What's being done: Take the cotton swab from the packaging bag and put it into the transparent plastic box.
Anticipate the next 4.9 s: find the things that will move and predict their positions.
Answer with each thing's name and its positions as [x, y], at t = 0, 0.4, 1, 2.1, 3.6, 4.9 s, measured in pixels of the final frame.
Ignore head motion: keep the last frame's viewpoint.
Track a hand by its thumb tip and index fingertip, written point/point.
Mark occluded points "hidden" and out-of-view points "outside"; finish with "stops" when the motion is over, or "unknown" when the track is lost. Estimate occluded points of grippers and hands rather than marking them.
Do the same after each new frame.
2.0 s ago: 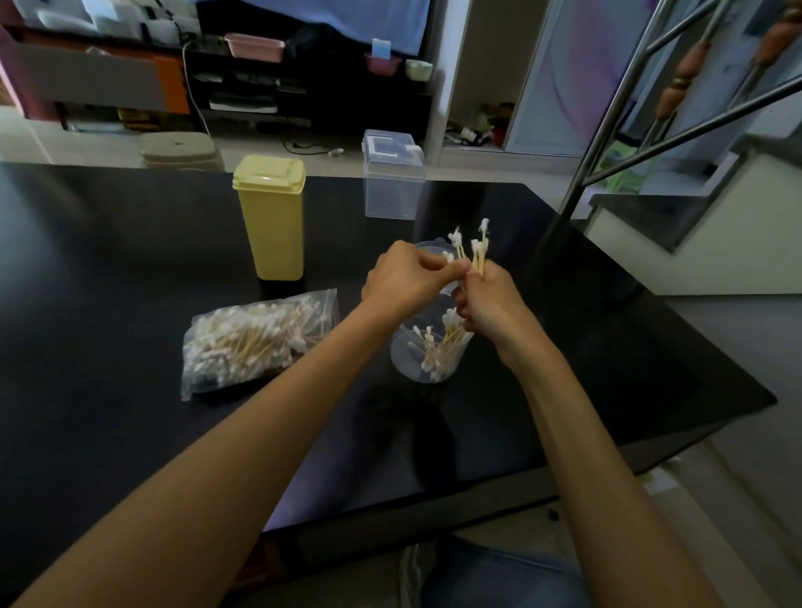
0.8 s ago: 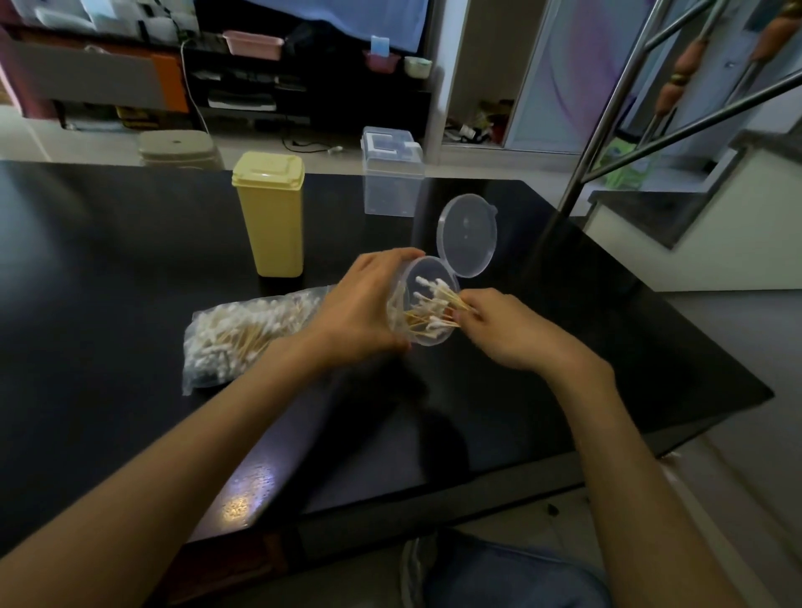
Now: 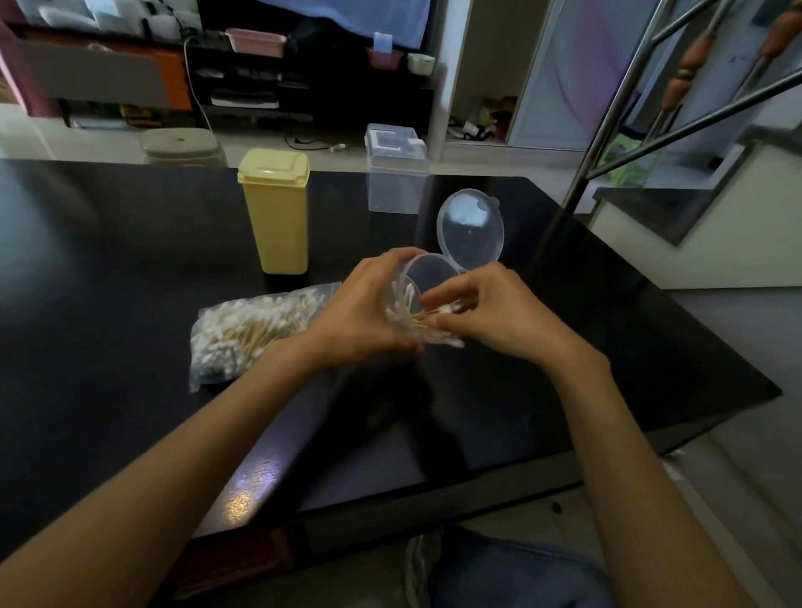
round clear plastic box with hinged lid: [422, 296] [426, 296] [435, 300] [451, 306] [439, 303] [446, 311]
bunch of cotton swabs: [435, 316] [438, 311] [439, 311] [445, 302] [446, 291] [444, 335]
left hand: [429, 347]/[425, 254] [432, 343]/[426, 251] [437, 346]/[433, 254] [466, 344]/[452, 262] [461, 351]/[435, 260] [453, 357]/[438, 273]
right hand: [425, 323]/[414, 297] [446, 316]/[432, 289] [447, 310]/[437, 287] [435, 312]/[455, 298] [436, 290]/[444, 274] [454, 334]/[440, 324]

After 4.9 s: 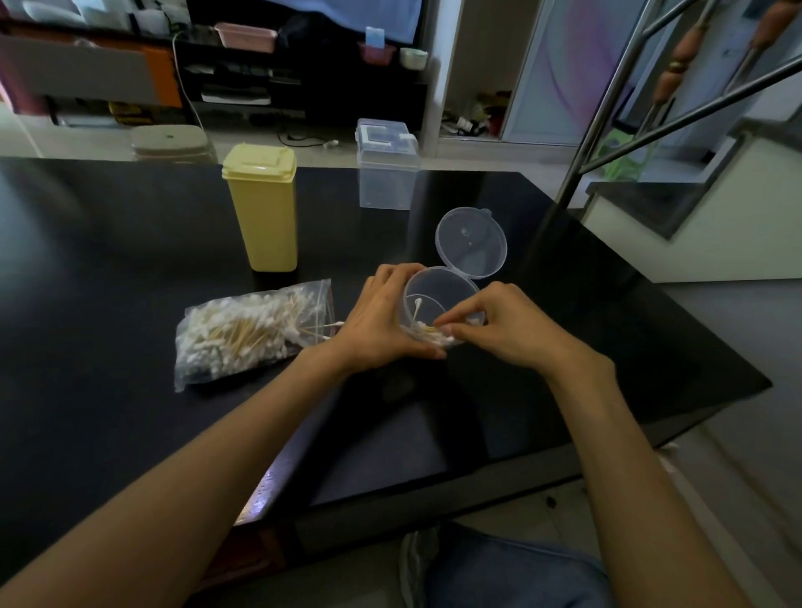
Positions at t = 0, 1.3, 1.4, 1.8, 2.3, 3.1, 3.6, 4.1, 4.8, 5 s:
clear bag of cotton swabs: [253, 331] [253, 331] [249, 329] [269, 349] [287, 376] [300, 383] [296, 369] [286, 361] [284, 377] [285, 376]
left hand: [444, 354]/[428, 269] [272, 281]/[280, 249] [259, 313]/[248, 281] [305, 344]/[297, 303] [310, 397]/[318, 321] [327, 383]/[314, 363] [334, 377]/[321, 342] [321, 364]/[311, 332] [347, 384]/[329, 336] [345, 384]/[330, 338]
right hand: [444, 330]/[430, 320] [368, 307]/[358, 298] [342, 320]/[334, 316] [342, 346]/[347, 350] [376, 373]/[371, 352] [375, 372]/[379, 371] [361, 341]/[357, 355] [344, 320]/[335, 333] [351, 329]/[349, 342] [356, 327]/[352, 338]

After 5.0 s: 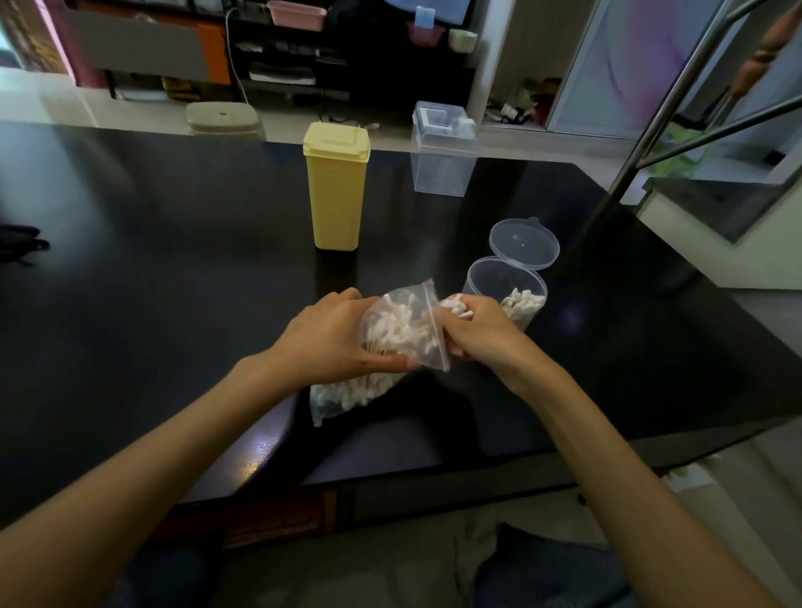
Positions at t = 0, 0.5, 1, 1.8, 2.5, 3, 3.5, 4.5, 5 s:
clear bag of cotton swabs: [380, 347] [370, 340] [358, 318] [351, 305] [349, 304] [344, 302] [338, 298] [344, 306] [362, 297]
bunch of cotton swabs: [444, 312] [443, 296] [421, 302] [410, 311] [396, 325] [398, 318] [408, 298] [421, 316] [458, 269]
left hand: [419, 361]/[399, 317] [412, 348]/[408, 276] [324, 347]/[340, 278] [405, 352]/[398, 275] [407, 340]/[396, 289] [393, 369]/[399, 292] [397, 334]/[394, 288] [404, 307]/[402, 288] [406, 264]/[398, 251]
right hand: [427, 308]/[421, 318] [428, 290]/[425, 298] [411, 295]/[405, 311] [404, 299]/[396, 318] [391, 317]/[391, 338] [382, 318]/[377, 333] [410, 286]/[403, 305] [419, 303]/[423, 325] [458, 256]/[455, 282]

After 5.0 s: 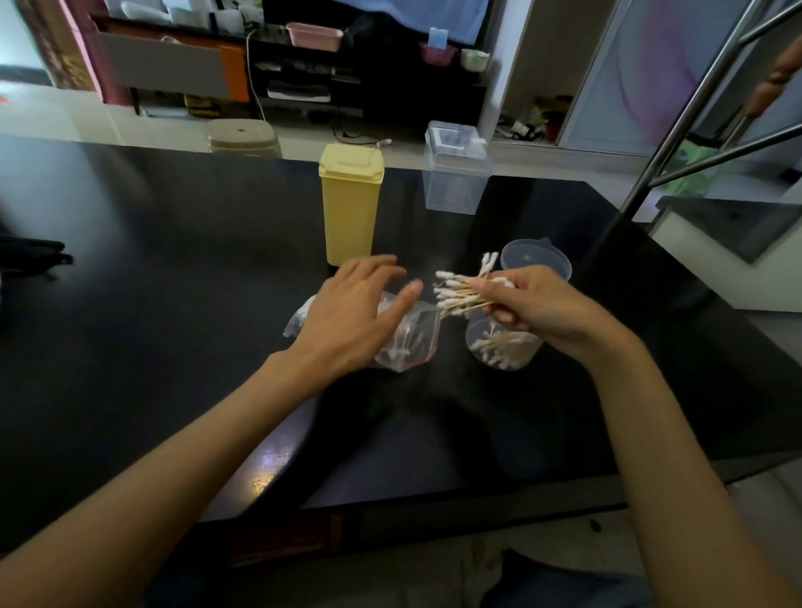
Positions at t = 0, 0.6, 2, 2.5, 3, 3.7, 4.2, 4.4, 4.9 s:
round clear plastic box with hinged lid: [506, 336] [506, 336] [506, 336] [506, 336] [506, 336] [526, 321] [535, 289] [524, 285] [525, 278]
bunch of cotton swabs: [470, 291] [540, 273] [558, 270] [562, 264] [563, 271] [555, 288] [534, 288] [524, 293] [520, 284]
left hand: [418, 285]/[409, 271] [523, 246]/[522, 293] [545, 260]/[552, 302] [551, 233]/[548, 252] [557, 254]/[562, 285] [522, 352]/[505, 281] [546, 326]/[529, 242] [545, 322]/[521, 240] [538, 318]/[519, 236]
right hand: [470, 278]/[467, 304] [540, 260]/[529, 279] [584, 230]/[569, 256] [579, 246]/[567, 248] [579, 238]/[579, 267] [572, 258]/[577, 287] [533, 254]/[538, 268] [530, 255]/[527, 270] [533, 251]/[520, 295]

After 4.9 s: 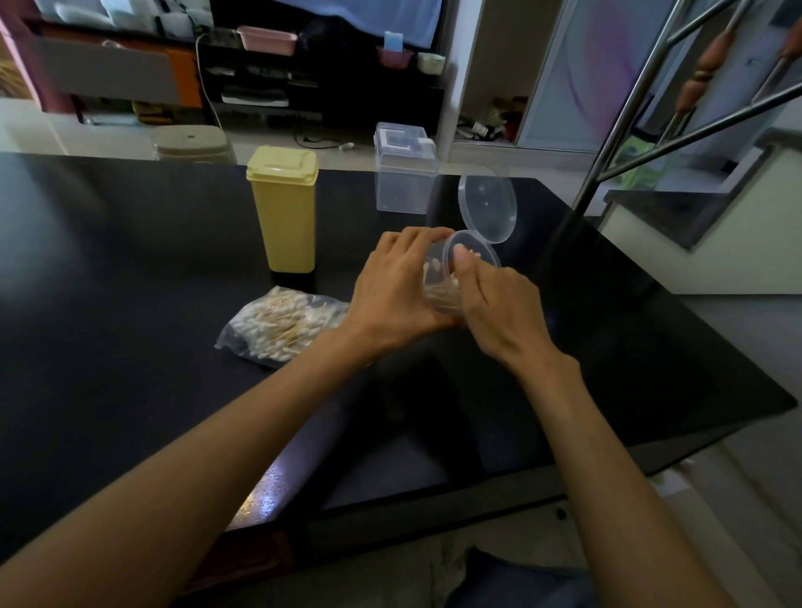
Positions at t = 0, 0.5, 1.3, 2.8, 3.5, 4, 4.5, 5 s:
round clear plastic box with hinged lid: [451, 275] [454, 264] [459, 278] [453, 316] stops
clear bag of cotton swabs: [286, 326] [286, 326] [286, 326] [289, 343] [302, 377] [304, 384] [312, 361] [315, 360]
bunch of cotton swabs: [451, 281] [468, 267] hidden hidden hidden hidden hidden hidden
left hand: [472, 314]/[450, 233] [464, 308]/[437, 223] [473, 316]/[451, 241] [298, 326]/[312, 302] [310, 375]/[311, 320] [330, 378]/[338, 329] [321, 338]/[326, 312] [323, 334]/[326, 312]
right hand: [460, 247]/[453, 292] [493, 228]/[473, 249] [470, 285]/[471, 267] [337, 334]/[342, 357] [351, 379]/[350, 374] [350, 379]/[346, 381] [360, 372]/[360, 362] [349, 355]/[348, 371]

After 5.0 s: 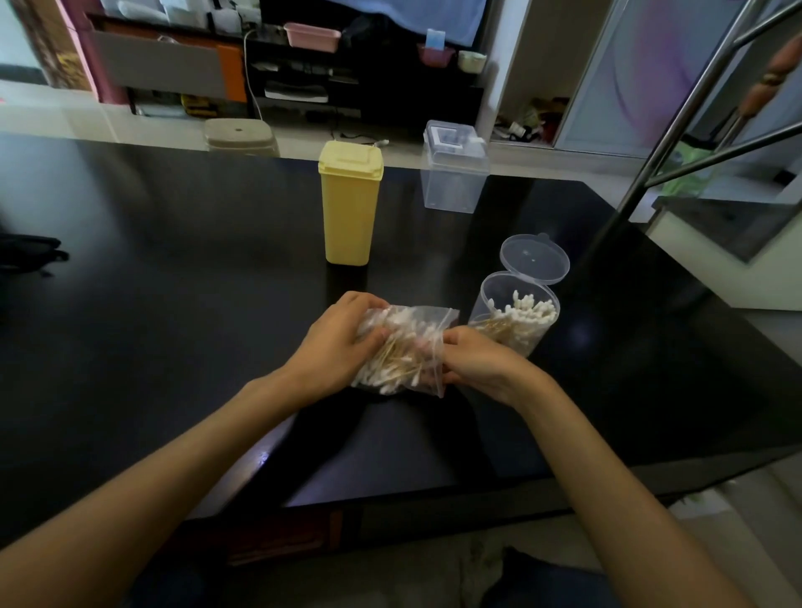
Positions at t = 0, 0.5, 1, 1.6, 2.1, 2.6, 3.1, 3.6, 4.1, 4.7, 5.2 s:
round clear plastic box with hinged lid: [515, 313] [515, 313] [515, 313] [515, 313] [515, 313] [515, 313] [515, 313] [515, 313] [515, 313] [515, 313] [535, 287]
clear bag of cotton swabs: [388, 349] [388, 352] [379, 350] [376, 346] [368, 339] [363, 331] stops
bunch of cotton swabs: [422, 349] [428, 351] [424, 350] [443, 339] [453, 315] [505, 277] [552, 264] [564, 271] [569, 267] [576, 275] [568, 272]
left hand: [388, 325]/[390, 304] [417, 359]/[428, 327] [420, 388]/[420, 336] [411, 380]/[408, 333] [398, 366]/[396, 316] [408, 287]/[393, 245] [521, 232]/[518, 247] [561, 241]/[538, 262] [560, 239]/[550, 245] [480, 328]/[473, 283] [537, 330]/[520, 249]
right hand: [412, 347]/[407, 363] [421, 358]/[426, 365] [416, 348]/[421, 366] [446, 322]/[439, 326] [459, 296]/[451, 299] [519, 261]/[511, 256] [564, 253]/[550, 252] [567, 260]/[544, 261] [584, 238]/[555, 253] [602, 239]/[586, 262] [598, 232]/[586, 258]

